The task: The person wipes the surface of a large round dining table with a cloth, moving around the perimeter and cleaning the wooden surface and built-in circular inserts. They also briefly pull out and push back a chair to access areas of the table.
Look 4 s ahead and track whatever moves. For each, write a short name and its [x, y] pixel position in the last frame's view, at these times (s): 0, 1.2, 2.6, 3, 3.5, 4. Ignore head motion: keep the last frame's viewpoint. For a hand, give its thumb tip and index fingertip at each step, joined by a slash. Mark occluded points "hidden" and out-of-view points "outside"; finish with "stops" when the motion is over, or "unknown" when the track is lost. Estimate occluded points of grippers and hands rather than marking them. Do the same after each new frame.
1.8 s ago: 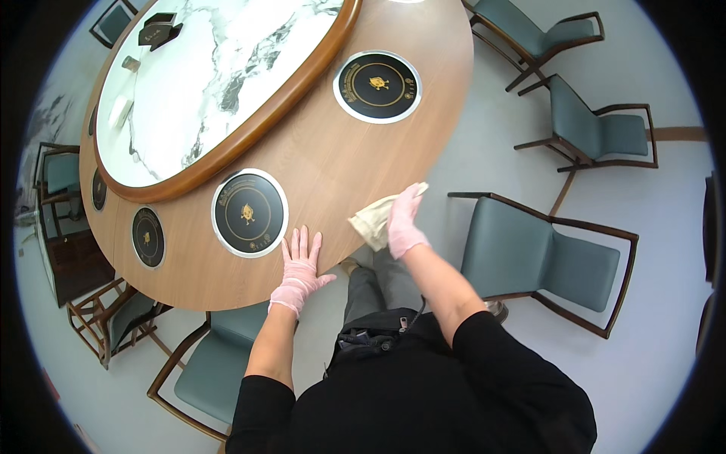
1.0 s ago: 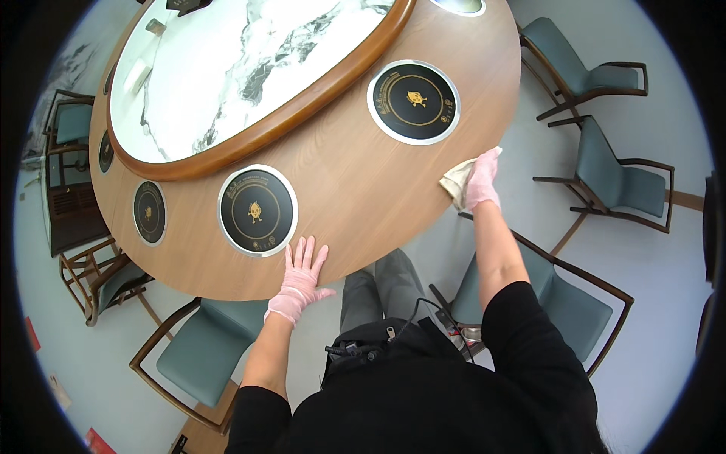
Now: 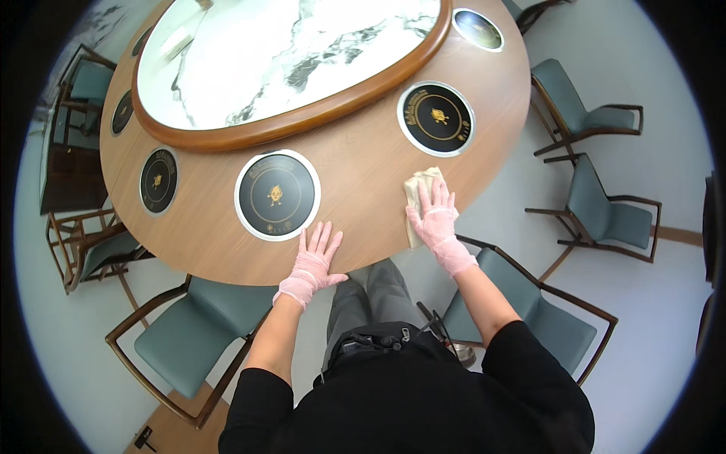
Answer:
cream cleaning cloth: [424, 202] [398, 170] [371, 175] [389, 151] [387, 204] [380, 160]
right hand: [408, 209]/[420, 184] [380, 174]/[365, 160] [358, 194]/[337, 191] [367, 147]/[352, 134] [378, 226]/[353, 221] [359, 151]/[346, 137]

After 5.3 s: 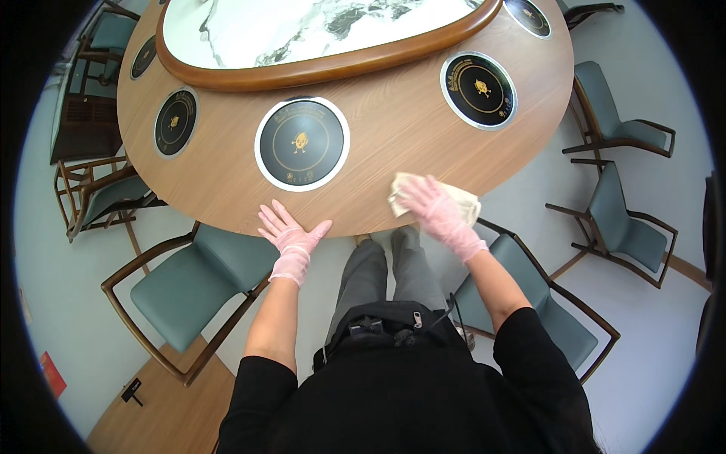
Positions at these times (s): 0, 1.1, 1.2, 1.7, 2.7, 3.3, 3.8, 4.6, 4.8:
cream cleaning cloth: [434, 200] [475, 174] [453, 157] [456, 183] [417, 220] [452, 172] [461, 192] [481, 188] [444, 203]
right hand: [418, 208]/[401, 194] [458, 156]/[456, 136] [436, 140]/[433, 120] [447, 188]/[437, 169] [400, 235]/[378, 225] [431, 156]/[427, 135] [449, 204]/[433, 188] [515, 168]/[504, 170] [484, 189]/[477, 192]

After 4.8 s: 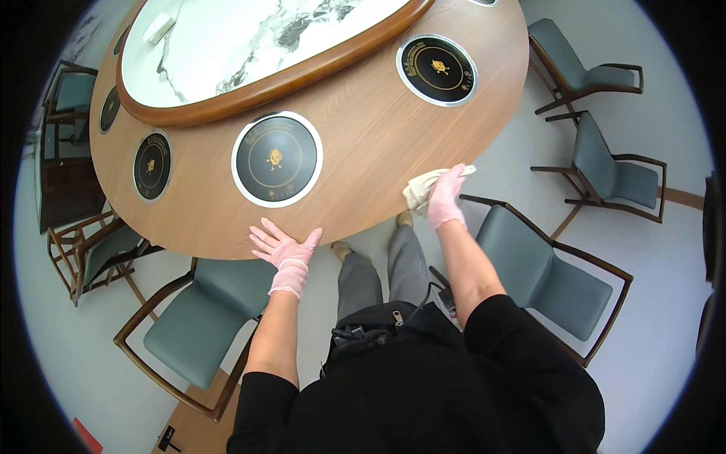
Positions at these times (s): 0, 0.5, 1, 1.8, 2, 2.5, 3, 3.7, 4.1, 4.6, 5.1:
cream cleaning cloth: [427, 188] [381, 214] [480, 146] [390, 206] [342, 226] [396, 207] [473, 165] [416, 200] [349, 225] [287, 278] [367, 187]
left hand: [322, 233]/[261, 221] [319, 235]/[259, 221] [313, 244]/[255, 229] [296, 249]/[252, 222] unknown
right hand: [463, 165]/[457, 170] [428, 190]/[421, 199] [505, 120]/[497, 123] [430, 186]/[428, 193] [385, 208]/[385, 217] [438, 187]/[428, 192] [493, 139]/[473, 142] [444, 181]/[426, 178] [388, 214]/[386, 218] [290, 243]/[278, 242] [340, 191]/[345, 165]

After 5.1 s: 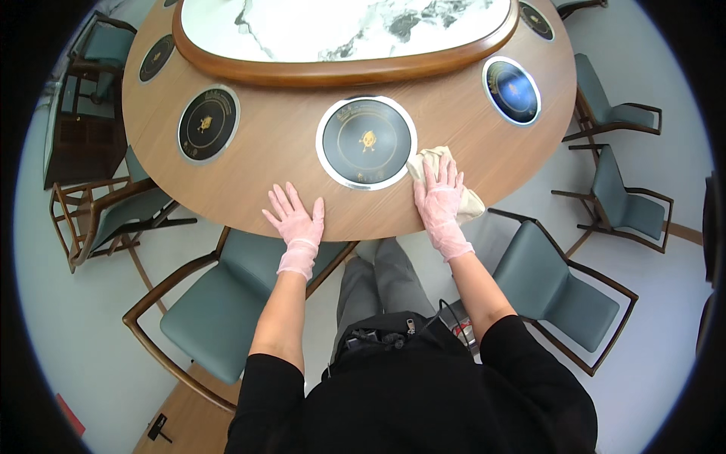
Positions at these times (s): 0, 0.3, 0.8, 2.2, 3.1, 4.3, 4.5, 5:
cream cleaning cloth: [444, 183] [382, 217] [474, 180] [431, 134] [405, 153] [417, 170] [410, 157] [409, 174]
right hand: [417, 183]/[426, 158] [363, 229]/[352, 209] [447, 177]/[456, 156] [400, 133]/[399, 114] [382, 155]/[374, 137] [397, 186]/[378, 168] [389, 165]/[376, 144] [390, 190]/[371, 173]

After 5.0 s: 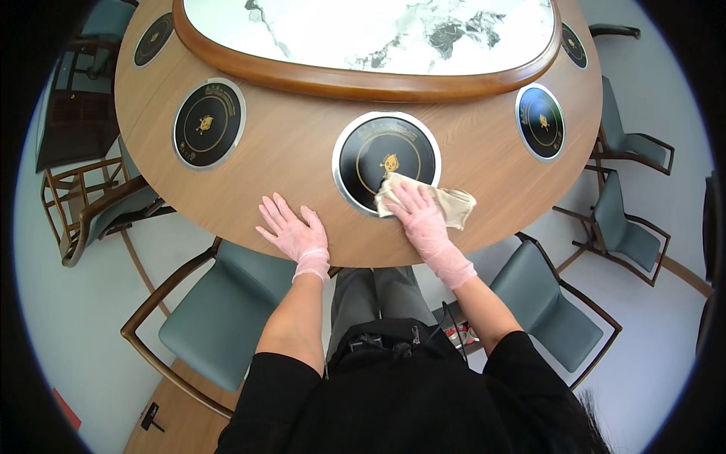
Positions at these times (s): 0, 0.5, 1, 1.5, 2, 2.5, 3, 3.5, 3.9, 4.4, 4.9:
cream cleaning cloth: [425, 201] [399, 172] [433, 177] [401, 190] [424, 163] [422, 205] [391, 163] [443, 198] [397, 159] [449, 202] [390, 169]
right hand: [403, 214]/[386, 196] [371, 179]/[358, 159] [404, 177]/[396, 155] [379, 201]/[362, 184] [397, 155]/[390, 133] [397, 213]/[381, 197] [360, 162]/[350, 142] [419, 200]/[408, 179] [366, 157]/[357, 137] [423, 200]/[413, 178] [361, 172]/[349, 153]

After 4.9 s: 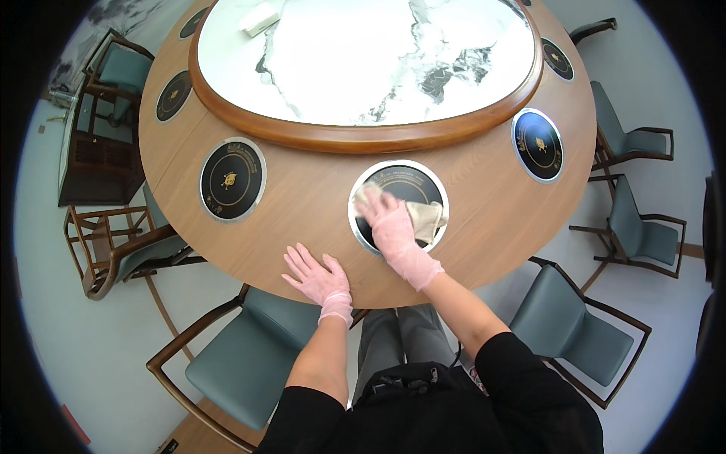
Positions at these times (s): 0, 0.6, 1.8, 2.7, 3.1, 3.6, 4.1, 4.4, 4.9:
cream cleaning cloth: [402, 213] [449, 217] [440, 192] [464, 244] [434, 188] [409, 258] [454, 200] [391, 193] [431, 266]
right hand: [375, 220]/[362, 203] [425, 209]/[419, 187] [413, 183]/[403, 162] [436, 260]/[422, 247] [406, 179]/[396, 160] [388, 277]/[370, 264] [429, 197]/[420, 177] [362, 201]/[349, 183] [413, 283]/[393, 268]

